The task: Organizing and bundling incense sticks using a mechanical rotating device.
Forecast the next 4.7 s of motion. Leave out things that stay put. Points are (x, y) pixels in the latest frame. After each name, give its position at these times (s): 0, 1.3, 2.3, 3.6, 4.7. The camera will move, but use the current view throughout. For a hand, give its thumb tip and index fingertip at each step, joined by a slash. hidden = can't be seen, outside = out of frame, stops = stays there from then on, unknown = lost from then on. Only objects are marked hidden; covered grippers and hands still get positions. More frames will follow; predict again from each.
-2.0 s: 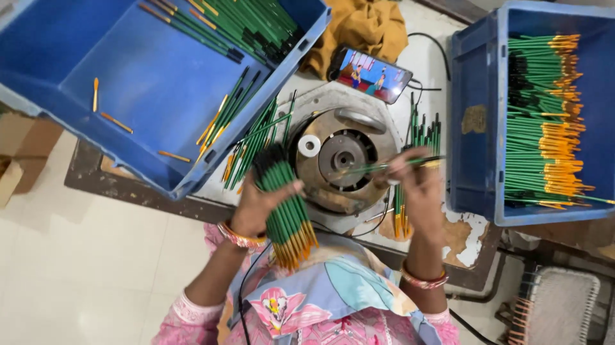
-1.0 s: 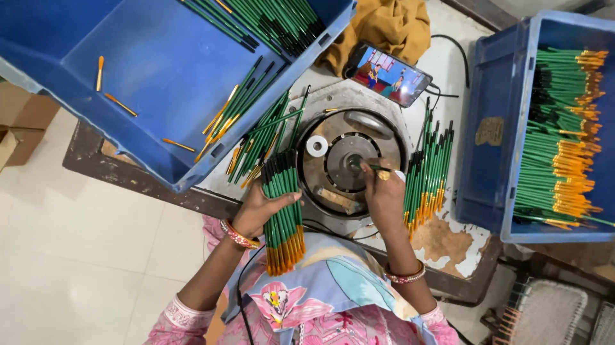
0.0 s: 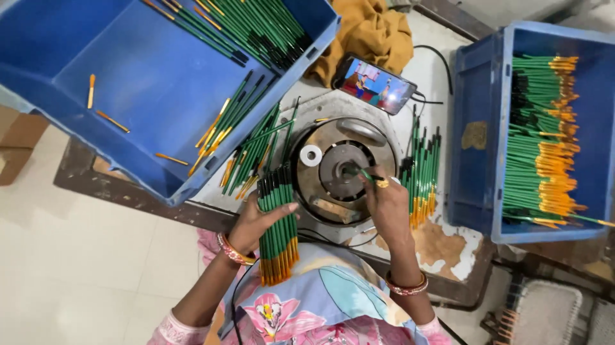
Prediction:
small bunch of green paintbrushes: (367, 175) (402, 195) (368, 182) (414, 199) (323, 220)
left hand: (293, 207)/(288, 193) (292, 202)/(295, 198) (306, 220)/(296, 203) (283, 202)/(282, 193) (309, 235)/(306, 203)
right hand: (366, 177)/(371, 172) (396, 197)/(399, 192) (359, 177)/(361, 171) (413, 198)/(415, 194) (331, 219)/(333, 203)

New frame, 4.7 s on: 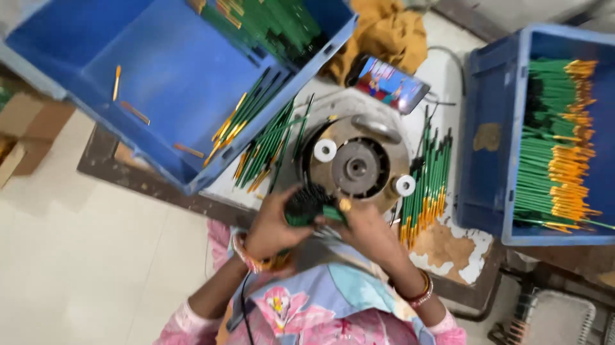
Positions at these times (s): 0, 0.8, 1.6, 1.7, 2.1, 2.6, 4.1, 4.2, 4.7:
large bundle of green paintbrushes: (296, 218) (281, 219) (283, 221) (283, 221) (297, 230) (248, 232) (282, 212) (283, 214) (285, 204)
small bunch of green paintbrushes: (332, 213) (376, 172) (379, 170) (424, 175) (381, 188) (319, 140) (369, 168) (371, 167) (444, 178)
left hand: (317, 226)/(316, 195) (291, 202)/(288, 185) (296, 206)/(290, 187) (295, 209)/(291, 190) (313, 221)/(313, 201) (259, 213)/(253, 193) (294, 195)/(292, 187) (297, 202)/(292, 184) (300, 183)/(295, 181)
right hand: (340, 212)/(342, 196) (370, 171)/(377, 164) (373, 170)/(382, 163) (387, 174)/(389, 176) (362, 181)/(365, 194) (309, 151)/(318, 145) (367, 170)/(370, 161) (366, 170)/(366, 159) (417, 182)/(412, 182)

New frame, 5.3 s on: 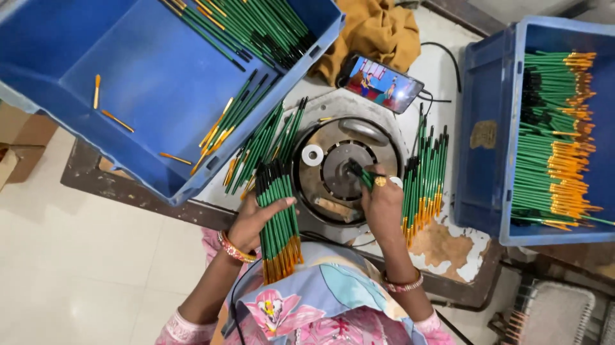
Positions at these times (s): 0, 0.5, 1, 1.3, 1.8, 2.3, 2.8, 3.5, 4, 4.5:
large bundle of green paintbrushes: (279, 221) (280, 228) (275, 225) (268, 222) (269, 228) (268, 209) (275, 219) (292, 219) (273, 223) (276, 219)
small bunch of green paintbrushes: (365, 177) (384, 204) (422, 204) (366, 177) (367, 174) (438, 189) (365, 178) (328, 218) (366, 177) (363, 175)
left hand: (290, 202)/(288, 194) (300, 223)/(294, 194) (293, 204)/(279, 173) (282, 203)/(276, 193) (284, 215)/(275, 190) (284, 194)/(275, 179) (285, 200)/(282, 194) (307, 235)/(309, 198) (285, 207)/(283, 194) (288, 205)/(288, 197)
right hand: (364, 185)/(369, 168) (366, 195)/(369, 188) (402, 197)/(402, 188) (365, 184)/(368, 168) (364, 182)/(370, 162) (415, 180)/(420, 176) (364, 184)/(367, 167) (328, 222)/(332, 202) (370, 188)/(372, 169) (358, 183)/(366, 166)

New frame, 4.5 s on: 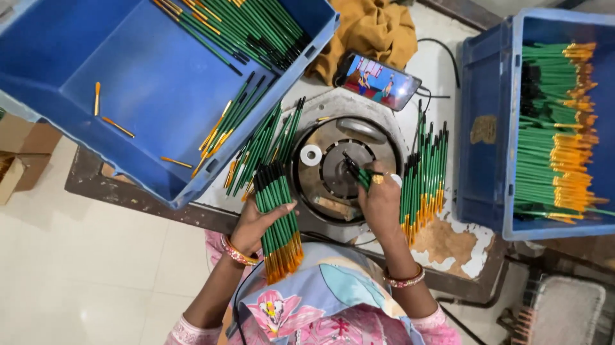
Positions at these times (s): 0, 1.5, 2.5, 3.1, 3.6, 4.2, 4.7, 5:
small bunch of green paintbrushes: (363, 176) (359, 171) (364, 174) (367, 180) (440, 198) (362, 177) (345, 213) (380, 204)
left hand: (289, 208)/(289, 200) (287, 206)/(290, 199) (294, 208)/(293, 202) (294, 222)/(291, 205) (282, 210)/(282, 201) (289, 208)/(289, 201) (304, 231)/(297, 209) (305, 231)/(301, 209)
right hand: (359, 184)/(366, 167) (359, 182)/(364, 161) (363, 184)/(367, 164) (356, 186)/(364, 171) (410, 186)/(416, 180) (357, 180)/(365, 167) (336, 219)/(342, 196) (362, 212)/(366, 201)

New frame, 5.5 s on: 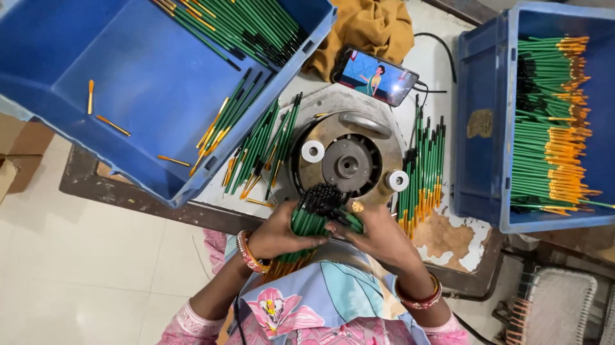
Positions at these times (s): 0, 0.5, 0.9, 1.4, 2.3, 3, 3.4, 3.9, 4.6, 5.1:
large bundle of green paintbrushes: (306, 222) (275, 219) (277, 217) (277, 224) (280, 217) (291, 223) (283, 220) (279, 217) (273, 217) (267, 216)
small bunch of green paintbrushes: (346, 218) (407, 192) (363, 173) (386, 192) (363, 174) (328, 221) (419, 192) (363, 174) (379, 185) (528, 185)
left hand: (324, 244)/(327, 210) (289, 207)/(286, 196) (292, 202)/(287, 196) (294, 226)/(294, 206) (294, 203)/(291, 197) (313, 236)/(310, 225) (303, 213)/(302, 205) (295, 207)/(294, 200) (281, 209)/(278, 194) (278, 205)/(273, 194)
right hand: (332, 227)/(339, 212) (391, 185)/(401, 181) (362, 183)/(364, 166) (364, 180)/(367, 170) (366, 181)/(370, 167) (314, 234)/(327, 217) (391, 190)/(395, 185) (365, 183)/(372, 164) (379, 190)/(384, 171) (510, 162)/(528, 149)

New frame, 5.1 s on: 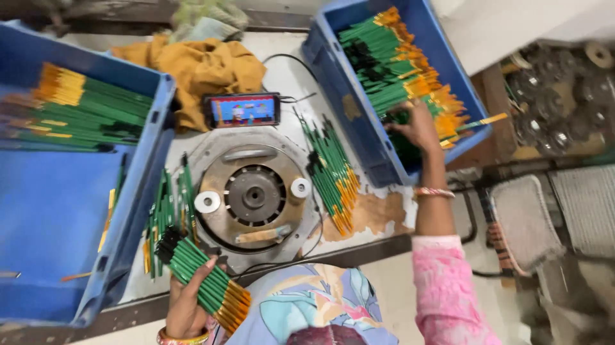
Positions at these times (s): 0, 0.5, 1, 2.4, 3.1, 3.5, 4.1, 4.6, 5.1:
large bundle of green paintbrushes: (204, 280) (216, 281) (207, 283) (220, 273) (188, 292) (211, 289) (219, 287) (208, 283) (219, 273)
small bunch of green paintbrushes: hidden hidden (295, 179) (265, 233) (198, 202) (256, 228) (273, 191) (273, 193) (260, 249)
left hand: (209, 264)/(201, 256) (231, 270)/(222, 255) (216, 268)/(212, 256) (240, 271)/(233, 258) (195, 278)/(186, 263) (232, 293)/(226, 268) (226, 277)/(224, 263) (209, 268)/(207, 258) (237, 281)/(226, 261)
right hand: (387, 128)/(392, 112) (358, 133)/(362, 126) (306, 172)/(304, 176) (270, 230)/(268, 225) (197, 216)/(206, 201) (247, 246)/(248, 241) (273, 198)/(270, 193) (264, 195)/(267, 190) (257, 249)/(254, 233)

